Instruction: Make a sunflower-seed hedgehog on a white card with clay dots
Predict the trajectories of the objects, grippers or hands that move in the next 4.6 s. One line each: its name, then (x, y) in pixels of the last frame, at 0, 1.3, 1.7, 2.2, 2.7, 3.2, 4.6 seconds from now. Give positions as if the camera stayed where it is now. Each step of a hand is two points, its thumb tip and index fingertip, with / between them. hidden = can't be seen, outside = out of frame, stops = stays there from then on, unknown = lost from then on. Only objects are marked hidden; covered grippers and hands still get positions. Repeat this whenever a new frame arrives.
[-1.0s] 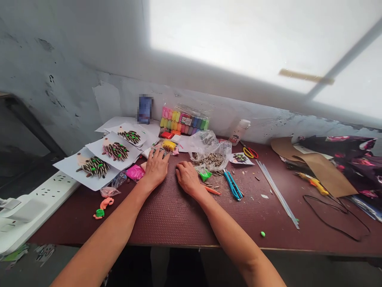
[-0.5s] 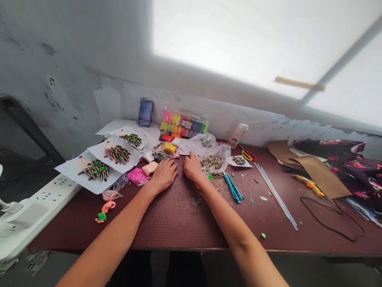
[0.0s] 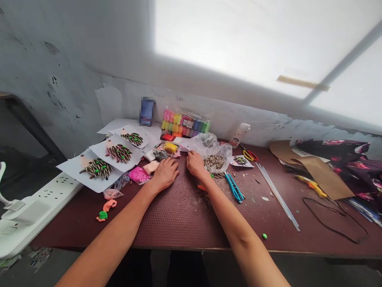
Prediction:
blank white card: (186, 144) (187, 145) (188, 145) (181, 147) (173, 146) (165, 139) hidden
left hand: (177, 170)/(178, 166) (178, 170)/(178, 167) (178, 170)/(179, 167) (179, 157)/(180, 157) (171, 152)/(169, 150) (168, 146)/(164, 152) (167, 163)/(167, 167)
right hand: (188, 156)/(187, 156) (187, 154)/(185, 155) (192, 150)/(189, 151) (184, 154)/(182, 155) (186, 161)/(184, 166) (169, 186)/(169, 193) unknown

